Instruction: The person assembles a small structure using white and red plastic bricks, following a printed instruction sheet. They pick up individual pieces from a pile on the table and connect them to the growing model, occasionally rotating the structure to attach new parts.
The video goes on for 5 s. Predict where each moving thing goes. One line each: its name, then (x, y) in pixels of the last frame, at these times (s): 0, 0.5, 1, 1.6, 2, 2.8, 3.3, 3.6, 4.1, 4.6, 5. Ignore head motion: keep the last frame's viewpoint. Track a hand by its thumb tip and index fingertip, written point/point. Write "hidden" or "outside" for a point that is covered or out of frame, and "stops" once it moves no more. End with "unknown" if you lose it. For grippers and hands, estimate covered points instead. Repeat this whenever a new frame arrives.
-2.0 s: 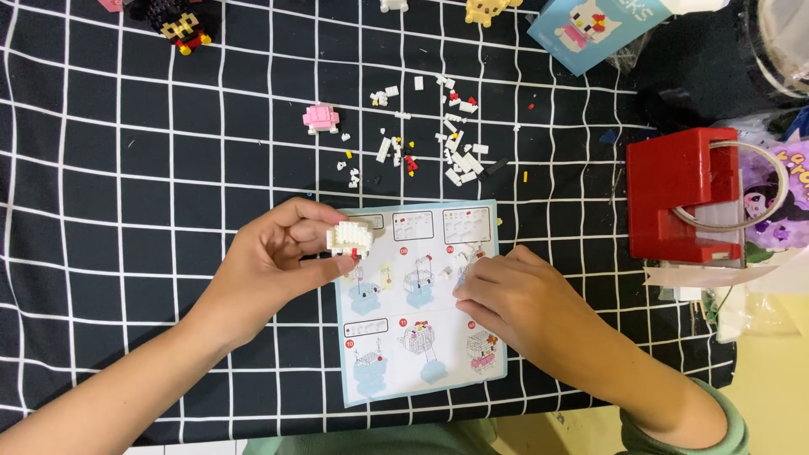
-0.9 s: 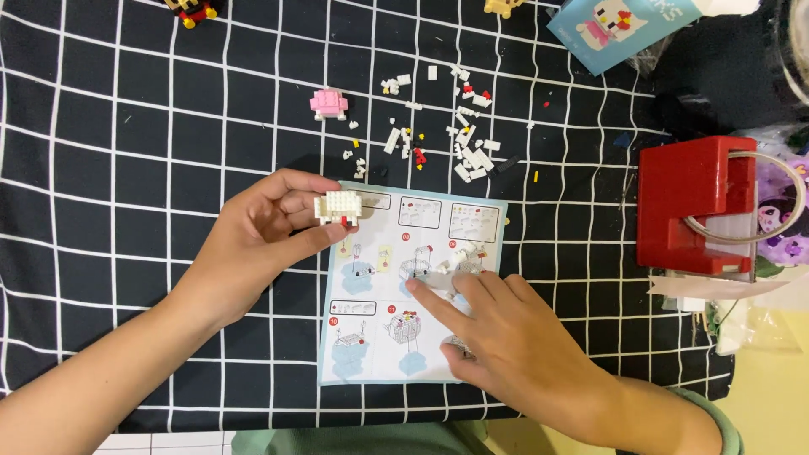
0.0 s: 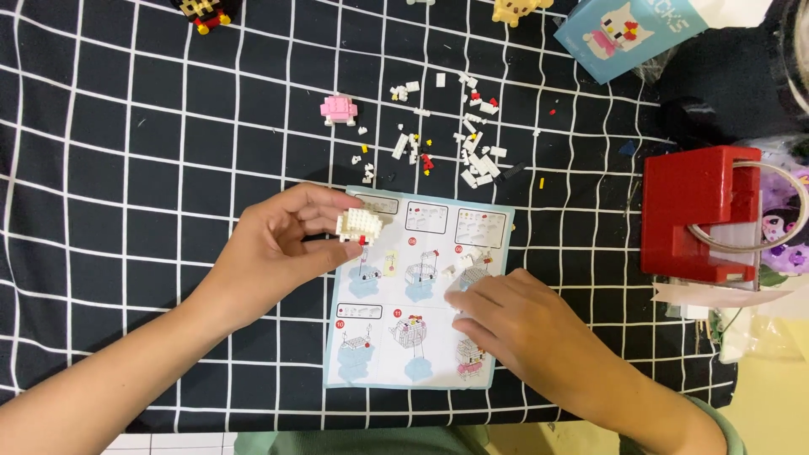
white and red brick model: (360, 226) (366, 234) (374, 248) (379, 256) (398, 283) (407, 304) (405, 299) (404, 298) (367, 250) (365, 238) (361, 234)
small white brick: hidden (451, 275) (457, 282) (455, 286) (428, 284) (410, 293) (408, 289) (408, 286) hidden hidden hidden
left hand: (357, 252)/(362, 212) (359, 256)/(376, 208) (364, 267)/(381, 219) (370, 279)/(379, 237) (387, 308)/(399, 273) (405, 322)/(415, 286) (402, 316)/(414, 282) (400, 310)/(415, 275) (361, 257)/(379, 214) (351, 249)/(371, 208) (351, 253)/(364, 209)
right hand: (462, 325)/(447, 302) (464, 309)/(458, 285) (469, 307)/(462, 284) (458, 302)/(460, 284) (442, 301)/(432, 286) (418, 299)/(409, 291) (418, 294)/(408, 295) (420, 292)/(409, 290) (384, 246)/(374, 247) (377, 233)/(373, 230) (372, 227)/(374, 219)

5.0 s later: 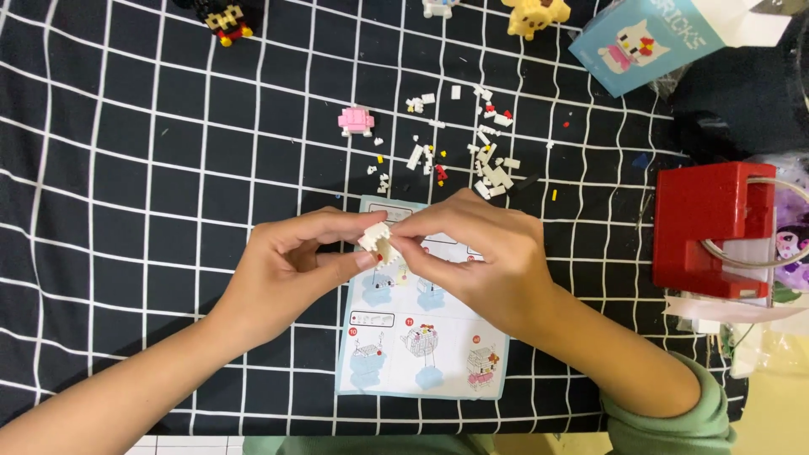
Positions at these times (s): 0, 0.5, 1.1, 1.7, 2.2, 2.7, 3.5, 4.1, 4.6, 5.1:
white and red brick model: (380, 245) (374, 244) (374, 262) (374, 269) (383, 256) (376, 245) (374, 240) (364, 226) stops
left hand: (370, 263)/(383, 220) (367, 270)/(377, 222) (366, 283)/(372, 251) (363, 289)/(369, 260) (371, 280)/(376, 228) (365, 268)/(372, 217) (363, 261)/(369, 210) (359, 247)/(365, 201) stops
right hand: (392, 239)/(395, 232) (390, 238)/(398, 240) (395, 269)/(393, 270) (394, 280)/(390, 279) (437, 220)/(440, 207) (450, 226)/(434, 225) (441, 231)/(439, 246) (477, 259)/(469, 271) (468, 289)/(485, 310) (464, 280)/(489, 308)

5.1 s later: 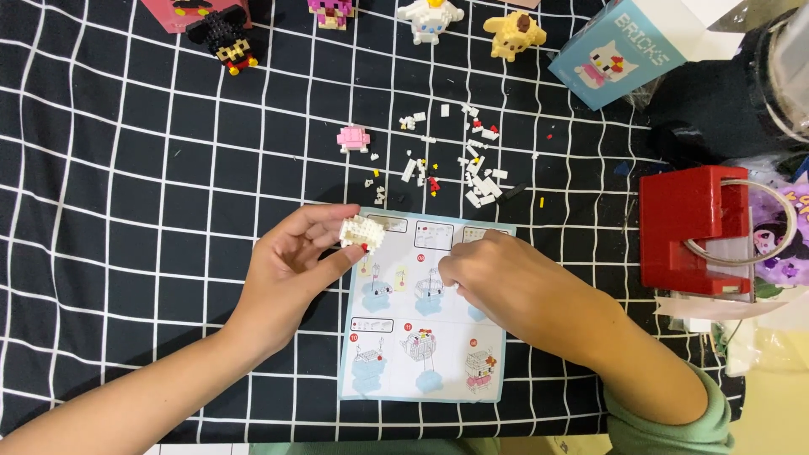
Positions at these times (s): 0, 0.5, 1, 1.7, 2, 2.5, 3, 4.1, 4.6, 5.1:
white and red brick model: (362, 234) (369, 240) (368, 241) (366, 240) (367, 239) (365, 236) (365, 237) (376, 265) (378, 274) (380, 257)
small white brick: hidden hidden hidden hidden hidden (469, 279) (468, 279) (381, 255) (384, 263) hidden
left hand: (359, 253)/(359, 213) (364, 260)/(366, 220) (363, 259)/(367, 221) (362, 260)/(366, 222) (363, 259)/(367, 221) (361, 254)/(365, 217) (361, 255)/(367, 218) (378, 291)/(379, 239) (380, 294)/(378, 251) (377, 280)/(381, 235)
right hand: (459, 283)/(483, 309) (467, 274)/(456, 291) (471, 280)/(463, 293) (509, 270)/(501, 291) (500, 265)/(495, 285) (498, 275)/(495, 282) (492, 272)/(493, 291) (389, 262)/(391, 261) (397, 266)/(392, 259) (429, 245)/(422, 222)

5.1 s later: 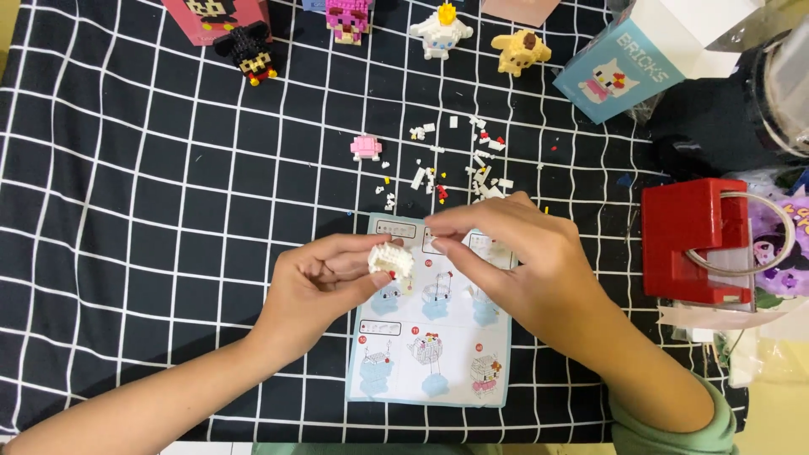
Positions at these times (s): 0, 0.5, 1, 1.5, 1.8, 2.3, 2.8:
white and red brick model: (391, 260) (387, 257) (386, 265) (387, 283) (388, 296) (385, 279) (386, 288)
left hand: (387, 282)/(392, 239) (384, 278)/(388, 233) (390, 289)/(391, 243) (395, 303)/(392, 263) (391, 310)/(388, 279) (392, 302)/(382, 257) (386, 298)/(388, 272)
right hand: (439, 249)/(433, 226) (445, 272)/(438, 260) (405, 269)/(402, 257) (397, 274)/(398, 269) (395, 286)/(400, 282) (417, 279)/(415, 259) (403, 290)/(403, 280)

